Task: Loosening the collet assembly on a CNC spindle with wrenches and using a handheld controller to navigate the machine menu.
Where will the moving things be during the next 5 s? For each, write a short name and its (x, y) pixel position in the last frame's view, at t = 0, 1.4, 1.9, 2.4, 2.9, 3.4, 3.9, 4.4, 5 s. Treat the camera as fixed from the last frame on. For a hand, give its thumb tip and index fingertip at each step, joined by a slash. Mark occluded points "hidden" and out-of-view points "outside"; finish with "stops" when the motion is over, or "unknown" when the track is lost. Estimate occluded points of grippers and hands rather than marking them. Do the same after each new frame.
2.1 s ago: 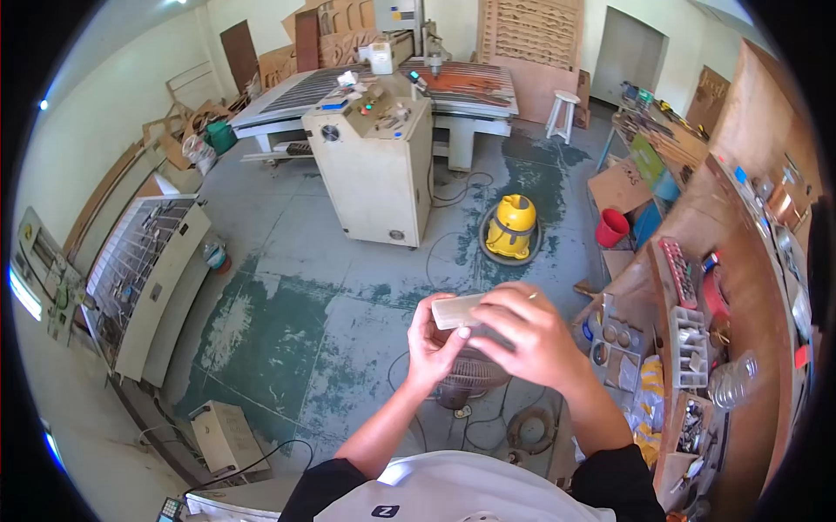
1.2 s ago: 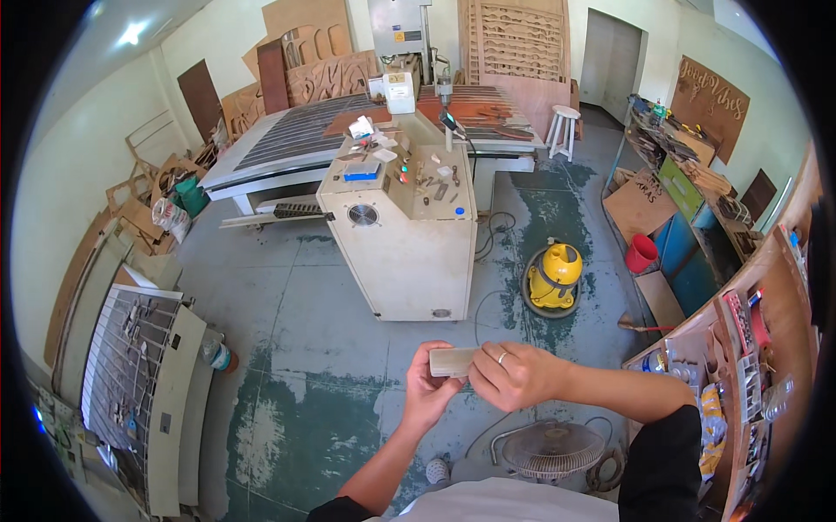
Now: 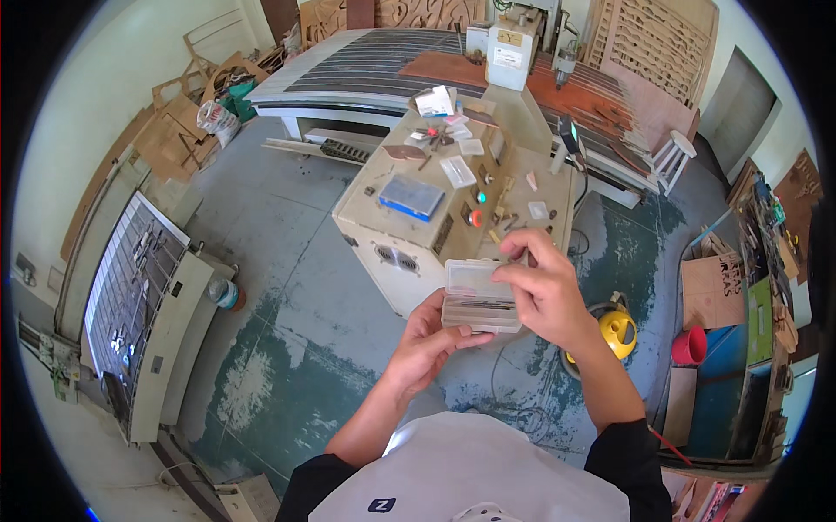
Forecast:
clear plastic bit case: (479, 300) (387, 233) (379, 229) (377, 212) stops
thin metal engraving bit: hidden hidden (390, 187) (419, 161) (407, 120) (389, 62) outside outside (301, 9)
left hand: (471, 327)/(475, 293) (395, 239)/(394, 225) (386, 241)/(374, 226) (379, 225)/(340, 200) (413, 158)/(410, 147) (365, 92)/(370, 77) (317, 33)/outside (315, 63)/(287, 9) (322, 62)/(295, 20)
right hand: (516, 282)/(507, 277) (404, 229)/(388, 224) (402, 187)/(404, 182) (432, 168)/(435, 159) (418, 166)/(419, 153) (401, 76)/(395, 74) outside (311, 16)/(298, 22) (314, 32)/(313, 26)

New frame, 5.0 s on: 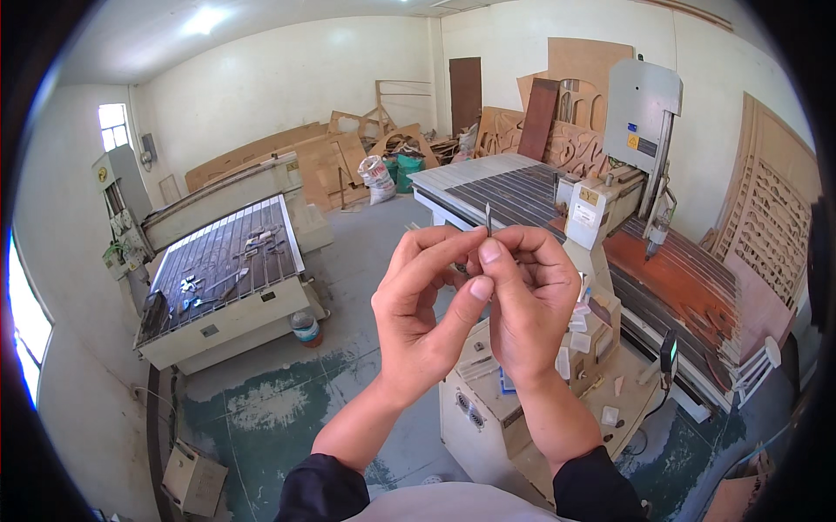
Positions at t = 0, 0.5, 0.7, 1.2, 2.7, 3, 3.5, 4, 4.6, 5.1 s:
thin metal engraving bit: (489, 219) (484, 346) hidden hidden hidden hidden hidden hidden hidden hidden
blue hand brush: hidden hidden hidden hidden (185, 304) (185, 304) (185, 304) (191, 305) (163, 287) (155, 299)
left hand: (487, 283)/(481, 232) (474, 350)/(472, 354) (452, 360)/(451, 365) (415, 403)/(412, 398) (246, 496)/(248, 499) (242, 486)/(242, 489) (184, 419)/(186, 423) (145, 368)/(146, 370) (139, 345)/(140, 346) (141, 331)/(142, 330)
right hand: (491, 250)/(492, 239) (491, 359)/(493, 356) (493, 392)/(494, 388) (500, 379)/(497, 373) (254, 383)/(257, 379) (233, 366)/(239, 364) (198, 320)/(199, 319) (205, 308)/(205, 305) (166, 299)/(171, 297) (163, 307)/(168, 306)

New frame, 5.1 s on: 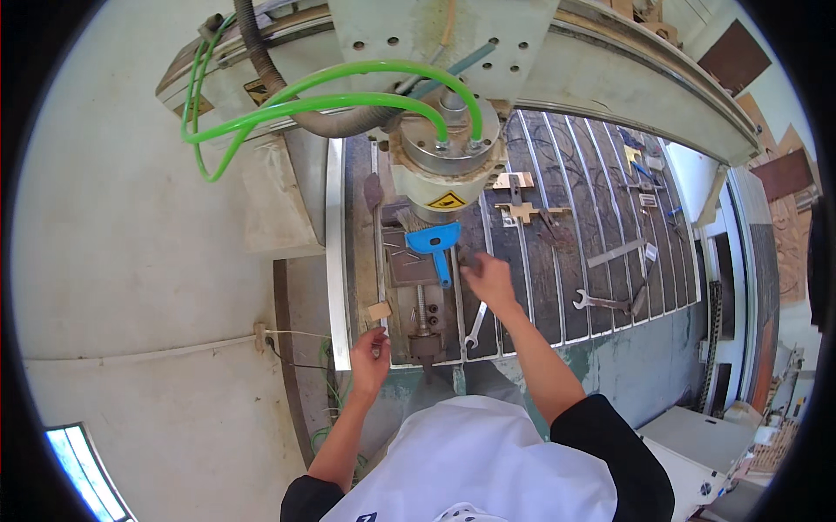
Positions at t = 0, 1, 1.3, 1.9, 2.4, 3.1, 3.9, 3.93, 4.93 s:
shiny silver open-end wrench: (478, 321) (473, 263) (468, 258) (450, 249) (410, 245) (403, 247) (418, 254) (419, 253) (390, 266)
large rusty open-end wrench: (602, 303) (602, 303) (602, 303) (602, 303) (602, 303) (599, 306) (492, 264) (492, 263) (419, 273)
left hand: (388, 341)/(384, 331) (404, 239)/(394, 223) (425, 234)/(411, 212) (422, 221)/(406, 208) (412, 255)/(411, 269) (407, 255)/(406, 268) (430, 267)/(429, 270) (431, 267)/(430, 269) (403, 295)/(389, 284)
right hand: (465, 269)/(476, 262) (492, 289)/(486, 293) (481, 276)/(475, 285) (461, 260)/(456, 267) (489, 291)/(491, 291) (609, 314)/(609, 304) (478, 273)/(480, 282) (477, 271)/(479, 281) (394, 235)/(397, 246)

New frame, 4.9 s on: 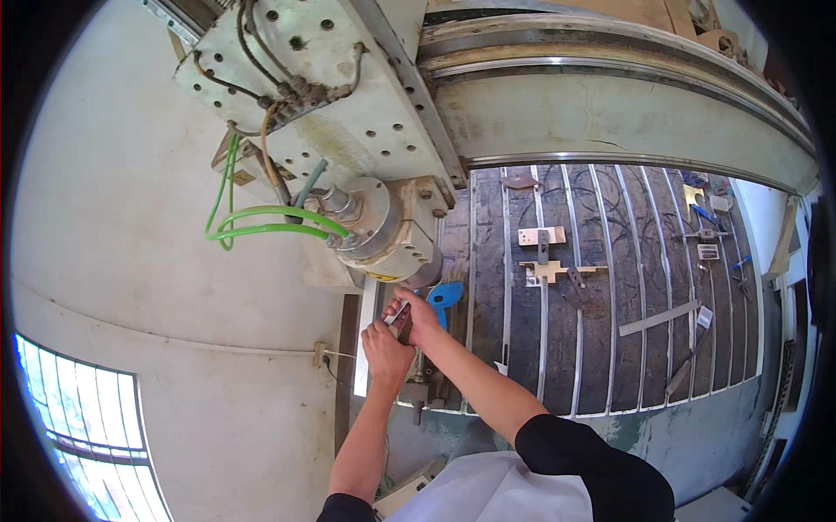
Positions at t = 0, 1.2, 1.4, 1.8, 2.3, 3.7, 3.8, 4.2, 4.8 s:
shiny silver open-end wrench: (396, 316) hidden hidden hidden (441, 306) (515, 343) (529, 323) (552, 330) (552, 330)
large rusty open-end wrench: (406, 326) (469, 327) (471, 318) (479, 299) (456, 333) (533, 333) (540, 326) (545, 345) (545, 345)
left hand: (401, 343)/(389, 332) (367, 281)/(361, 272) (367, 267)/(365, 252) (369, 275)/(369, 258) (449, 305)/(454, 308) (513, 352)/(513, 356) (505, 341)/(501, 341) (426, 286)/(417, 274) (428, 278)/(414, 259)
right hand: (398, 289)/(401, 299) (447, 282)/(433, 309) (448, 280)/(438, 311) (443, 274)/(444, 305) (452, 278)/(425, 304) (527, 331)/(535, 329) (520, 324)/(525, 316) (431, 286)/(428, 269) (429, 281)/(427, 265)

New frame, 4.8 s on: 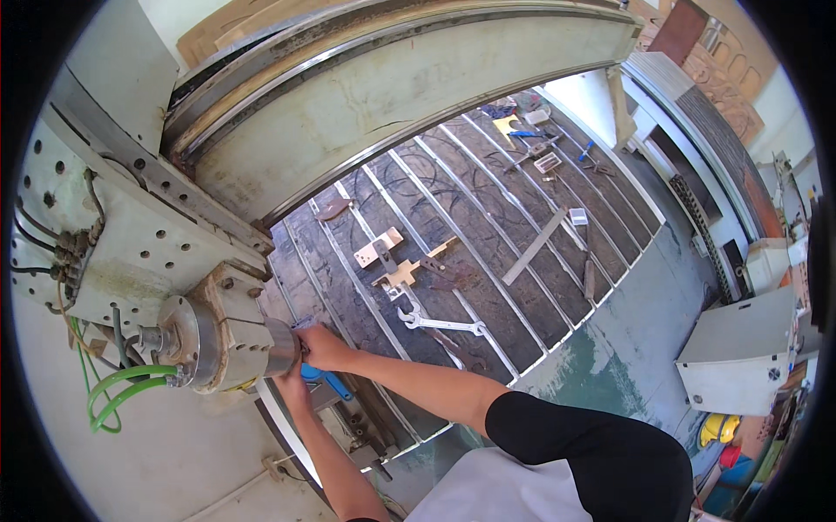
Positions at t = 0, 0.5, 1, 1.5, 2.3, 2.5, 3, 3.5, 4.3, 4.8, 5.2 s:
dark round collet nut: hidden hidden (323, 361) (416, 418) (440, 431) (445, 431) (431, 430) (386, 457) (345, 458) (393, 454) (396, 465)
short dark router bit: hidden hidden hidden (427, 427) (445, 383) (450, 383) (450, 383) (450, 383) (450, 383) (450, 383) hidden
small dark spring collet: hidden hidden hidden hidden hidden hidden (437, 420) (386, 402) hidden hidden hidden
left hand: (299, 350)/(277, 341) (301, 340)/(281, 331) (318, 367)/(314, 357) (412, 415)/(415, 409) (433, 428)/(436, 420) (435, 428)/(444, 422) (422, 434)/(424, 425) (399, 456)/(379, 451) (343, 468)/(338, 451) (393, 457)/(385, 447) (408, 465)/(389, 458)
right hand: (300, 353)/(290, 339) (302, 345)/(296, 333) (327, 377)/(329, 357) (433, 423)/(438, 424) (448, 398)/(448, 392) (445, 425)/(440, 420) (433, 415)/(433, 414) (386, 404)/(387, 398) (344, 416)/(334, 409) (447, 364)/(443, 363) (367, 415)/(355, 409)

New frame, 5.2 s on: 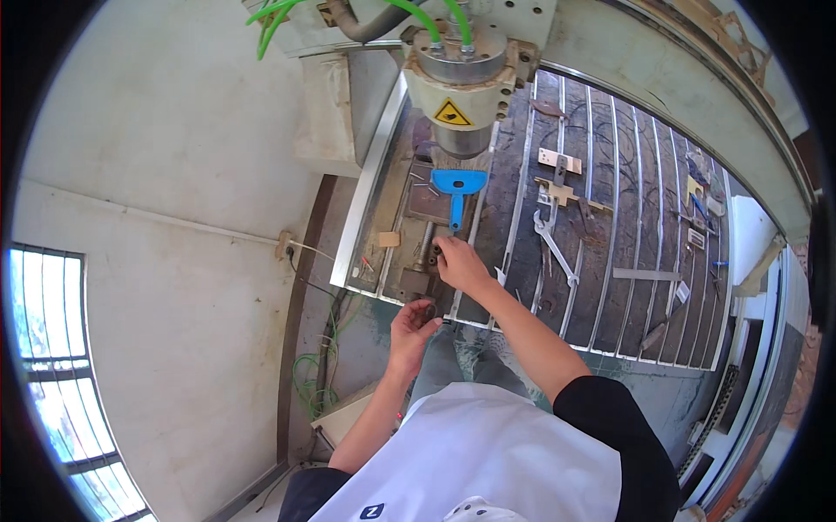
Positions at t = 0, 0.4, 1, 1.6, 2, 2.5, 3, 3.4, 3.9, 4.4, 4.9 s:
thin metal engraving bit: hidden hidden hidden hidden hidden (497, 271) (477, 244) hidden hidden hidden hidden
dark round collet nut: (430, 313) (417, 316) (428, 287) (453, 301) (462, 303) (462, 253) (473, 237) (471, 239) (462, 184) hidden hidden
small dark spring collet: (436, 249) (434, 249) (436, 284) hidden hidden hidden hidden hidden hidden hidden hidden
left hand: (439, 322)/(430, 303) (424, 324)/(414, 307) (440, 296)/(429, 274) (452, 311)/(451, 291) (461, 313)/(462, 290) (455, 253)/(453, 246) (456, 228)/(463, 233) (462, 231)/(461, 229) (463, 189)/(455, 182) (463, 163)/(438, 140) (460, 163)/(444, 144)
right hand: (444, 258)/(441, 244) (444, 256)/(440, 244) (440, 283)/(447, 281) (454, 299)/(452, 293) (468, 299)/(461, 295) (497, 270)/(495, 274) (493, 242)/(492, 237) (481, 249)/(485, 242) (471, 194)/(474, 180) (469, 165)/(467, 156) (465, 165)/(465, 153)

